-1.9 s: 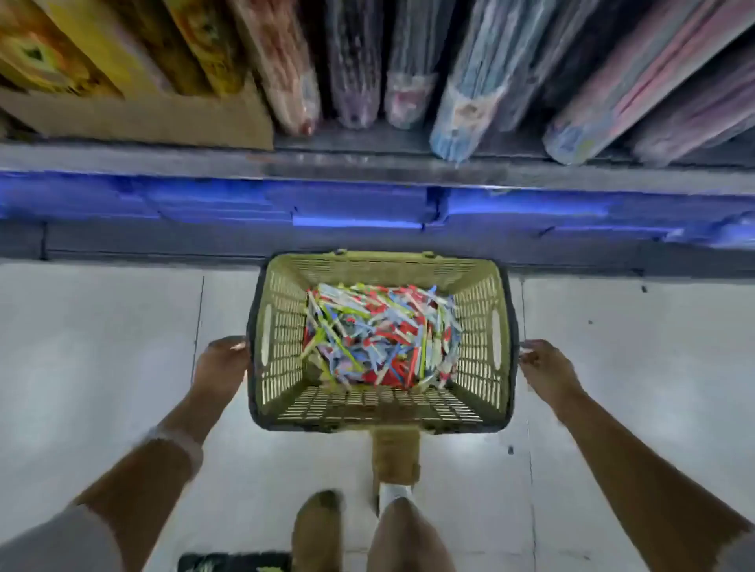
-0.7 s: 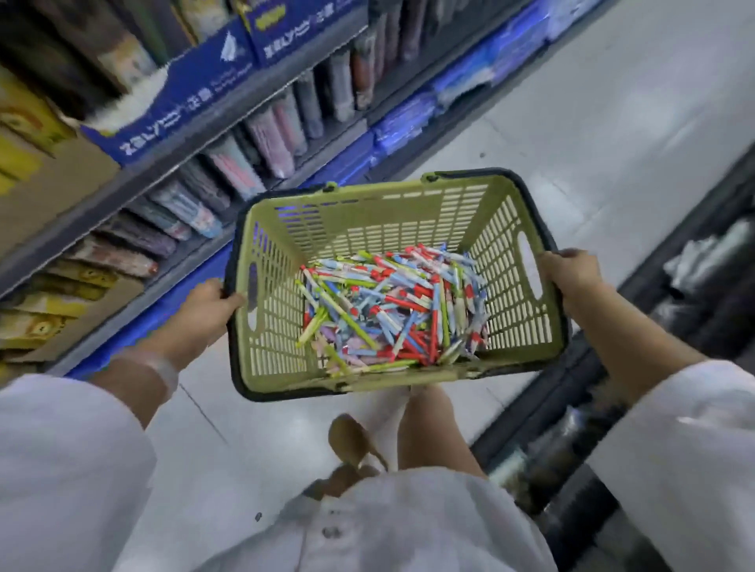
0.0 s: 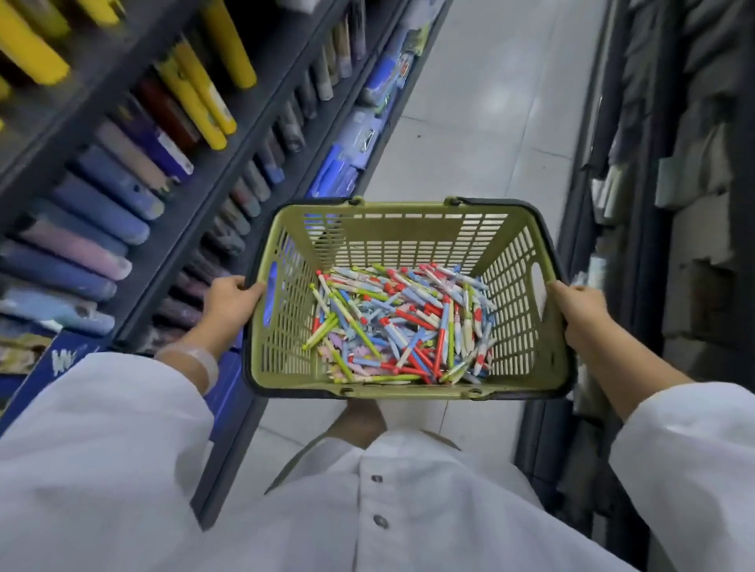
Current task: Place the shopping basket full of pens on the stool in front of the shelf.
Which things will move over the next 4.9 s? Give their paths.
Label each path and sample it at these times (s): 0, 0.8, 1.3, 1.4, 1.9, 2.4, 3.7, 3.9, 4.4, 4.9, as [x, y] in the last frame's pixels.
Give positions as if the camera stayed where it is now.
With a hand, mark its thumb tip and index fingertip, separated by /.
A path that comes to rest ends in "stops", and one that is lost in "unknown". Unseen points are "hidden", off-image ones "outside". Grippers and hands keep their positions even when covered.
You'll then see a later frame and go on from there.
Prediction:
green shopping basket of pens: [408, 302] [533, 33] outside outside outside outside outside outside outside outside
left hand: [260, 281]/[257, 296] outside outside outside outside outside outside outside outside outside
right hand: [547, 279]/[547, 290] [641, 24]/[650, 16] outside outside outside outside outside outside outside outside

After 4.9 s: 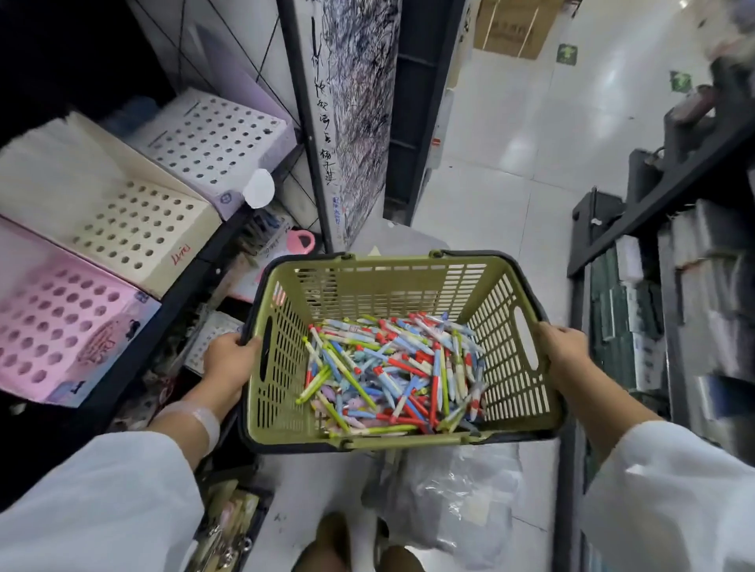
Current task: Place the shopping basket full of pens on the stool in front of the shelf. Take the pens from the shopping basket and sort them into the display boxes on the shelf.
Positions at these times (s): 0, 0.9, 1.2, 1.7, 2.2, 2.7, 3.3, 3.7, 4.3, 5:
green shopping basket of pens: [403, 351] [403, 241] [401, 238] [406, 231] stops
bunch of assorted pens: hidden hidden hidden hidden hidden hidden hidden hidden [352, 203] [351, 173]
left hand: [257, 337]/[262, 347] [307, 241]/[309, 242] [311, 233]/[313, 239] [283, 288]/[289, 282] [245, 289]/[256, 283] [271, 257]/[278, 249] [330, 245]/[337, 239] [343, 229]/[345, 226] [348, 227]/[342, 224] [360, 176]/[364, 176]
right hand: [534, 327]/[536, 337] [486, 194]/[480, 197] [473, 190]/[479, 176] [393, 226]/[385, 222] [361, 225]/[358, 227] [370, 233]/[368, 228] [360, 241]/[355, 230] [348, 260]/[351, 239] [350, 218]/[349, 218] [338, 179]/[344, 190]

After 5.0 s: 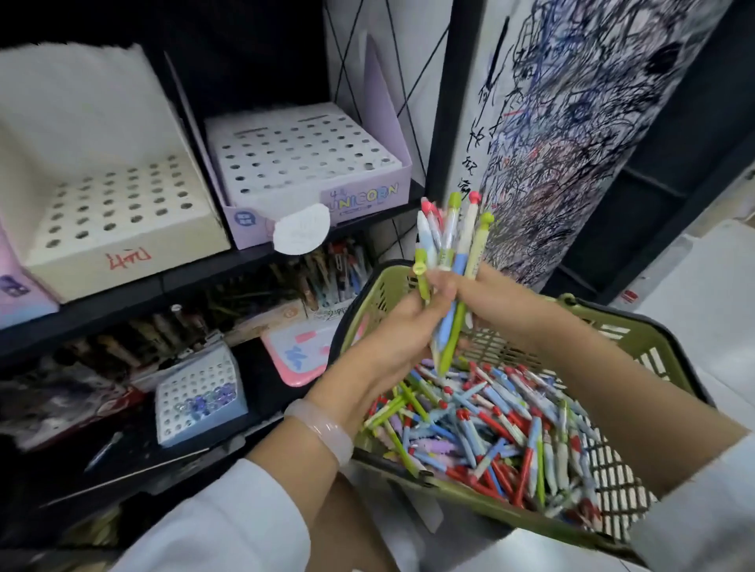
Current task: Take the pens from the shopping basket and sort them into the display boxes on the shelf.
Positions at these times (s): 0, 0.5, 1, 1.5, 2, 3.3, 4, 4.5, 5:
bunch of assorted pens: [448, 271] [38, 248] outside outside outside outside outside outside outside
green ball-top pen: [465, 295] [53, 290] outside outside outside outside stops
white pen with pink-red top: [434, 230] [26, 176] outside outside outside outside outside outside outside
blue pen with red ball top: [459, 265] [13, 234] outside outside outside outside outside outside [45, 53]
white pen with green clip: [448, 242] outside outside outside outside outside outside outside outside
left hand: [457, 283]/[471, 287] [100, 271]/[103, 286] outside outside outside outside outside outside outside
right hand: [419, 270]/[422, 292] [1, 194]/outside outside outside outside/[7, 73] outside outside outside [55, 37]/[71, 46]

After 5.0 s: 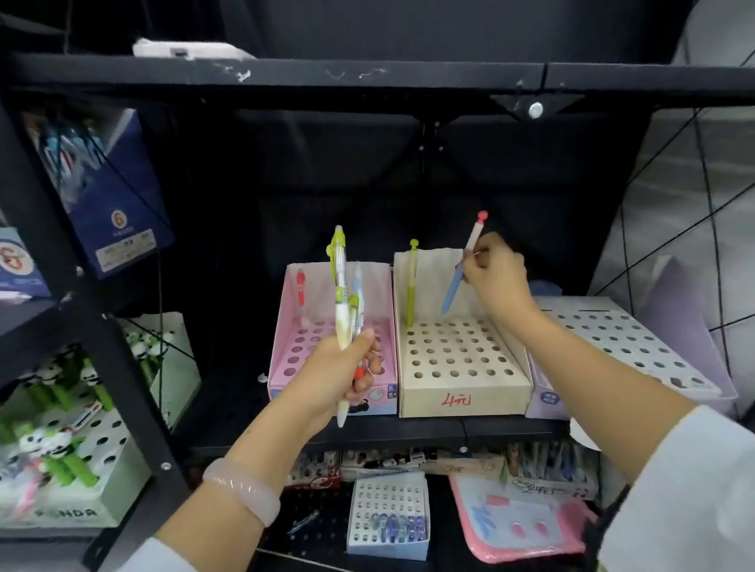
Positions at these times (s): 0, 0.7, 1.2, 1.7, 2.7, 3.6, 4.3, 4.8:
bunch of assorted pens: [348, 321] [346, 326] [341, 331] [355, 333] [277, 324] [231, 350] hidden hidden
blue pen with red ball top: [464, 263] [440, 289] stops
white pen with red top and blue charm: [359, 318] [358, 323] [354, 324] [371, 330] [319, 290] [318, 297] stops
white pen with green clip: [347, 360] [347, 367] [343, 371] [359, 372] [288, 364] [236, 386] [308, 316] [335, 281]
white pen with green clip: [340, 287] [339, 294] [335, 297] [344, 294] [268, 290] [225, 319] [269, 304] [253, 319]
left hand: [370, 329]/[378, 350] [372, 337]/[379, 357] [366, 340]/[373, 360] [384, 335]/[398, 356] [304, 324]/[320, 345] [255, 353]/[271, 358] [297, 341]/[305, 352] [262, 355]/[283, 352]
right hand: [466, 252]/[471, 257] [425, 256]/[425, 221] [417, 267]/[406, 249] [369, 309]/[363, 296] [308, 317]/[305, 324] [317, 288]/[325, 281] [320, 284]/[309, 289] [336, 249]/[336, 253]

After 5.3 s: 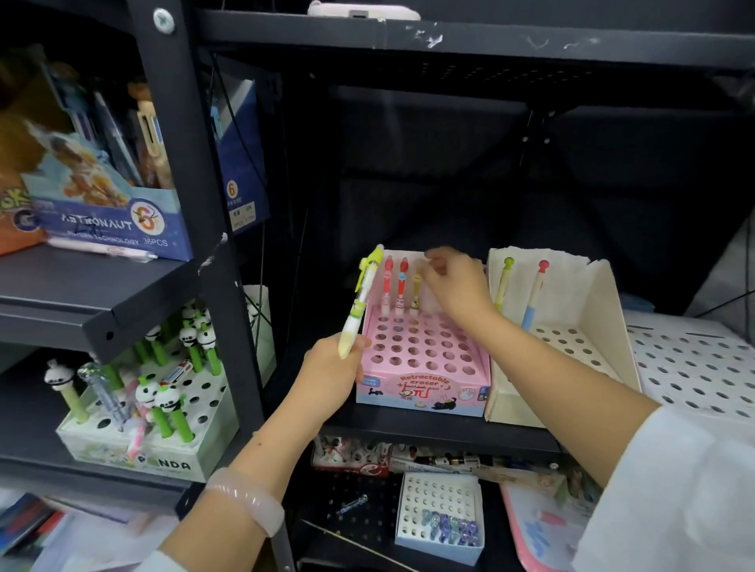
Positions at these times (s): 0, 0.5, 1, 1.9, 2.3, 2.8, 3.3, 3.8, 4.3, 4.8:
white pen with green clip: [360, 301] [382, 295] [439, 270] [430, 289] stops
bunch of green and blue pens: hidden hidden hidden hidden hidden hidden outside outside outside [741, 484]
left hand: [353, 337]/[372, 340] [350, 333]/[355, 336] [379, 351]/[378, 310] [526, 392]/[535, 362] outside outside outside outside outside [754, 479]/[731, 461]
right hand: [419, 259]/[422, 256] [386, 252]/[388, 266] [444, 240]/[451, 239] [563, 365]/[550, 359] outside outside outside outside outside [747, 449]/[750, 477]

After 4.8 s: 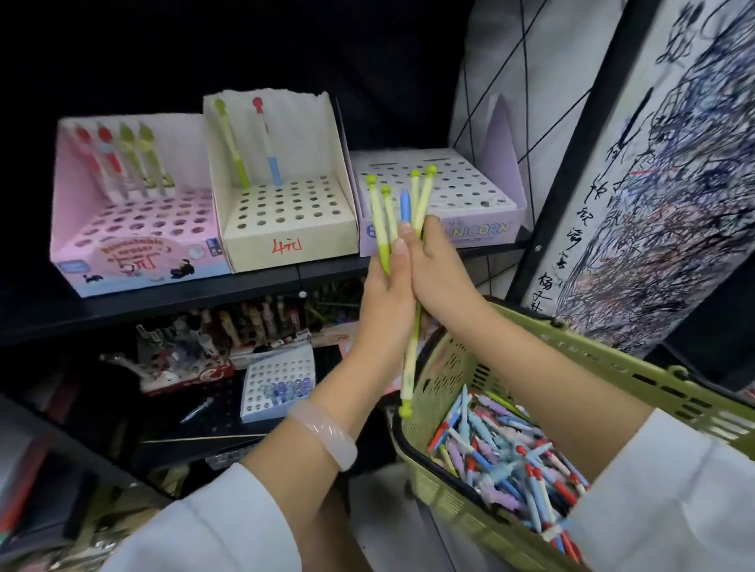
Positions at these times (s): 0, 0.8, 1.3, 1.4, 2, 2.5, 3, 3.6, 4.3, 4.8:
bunch of green and blue pens: [401, 248] [98, 168] [115, 163] [116, 158] [114, 161] [101, 160] [114, 164] [97, 163] [110, 152] [119, 162]
green ball-top pen: [410, 360] [113, 233] [160, 74] [201, 69] [220, 116] [206, 114] stops
green ball-top pen: hidden hidden hidden hidden [111, 148] [96, 142] [240, 91] [220, 123] [160, 109] [160, 109]
green ball-top pen: hidden hidden hidden hidden hidden hidden hidden [117, 154] [139, 136] [252, 119]
left hand: [397, 236]/[406, 236] [123, 152]/[155, 188] [143, 173]/[158, 191] [144, 173]/[159, 190] [140, 175]/[149, 200] [126, 174]/[141, 200] [143, 171]/[148, 194] [116, 176]/[129, 202] [142, 163]/[160, 187] [132, 181]/[141, 177]
right hand: [402, 218]/[403, 239] [176, 237]/[149, 225] [215, 94]/[212, 102] [245, 74]/[245, 84] [245, 113]/[258, 117] [229, 126]/[242, 155] [244, 71]/[248, 92] [219, 119]/[239, 122] [137, 139]/[135, 162] [253, 106]/[260, 113]

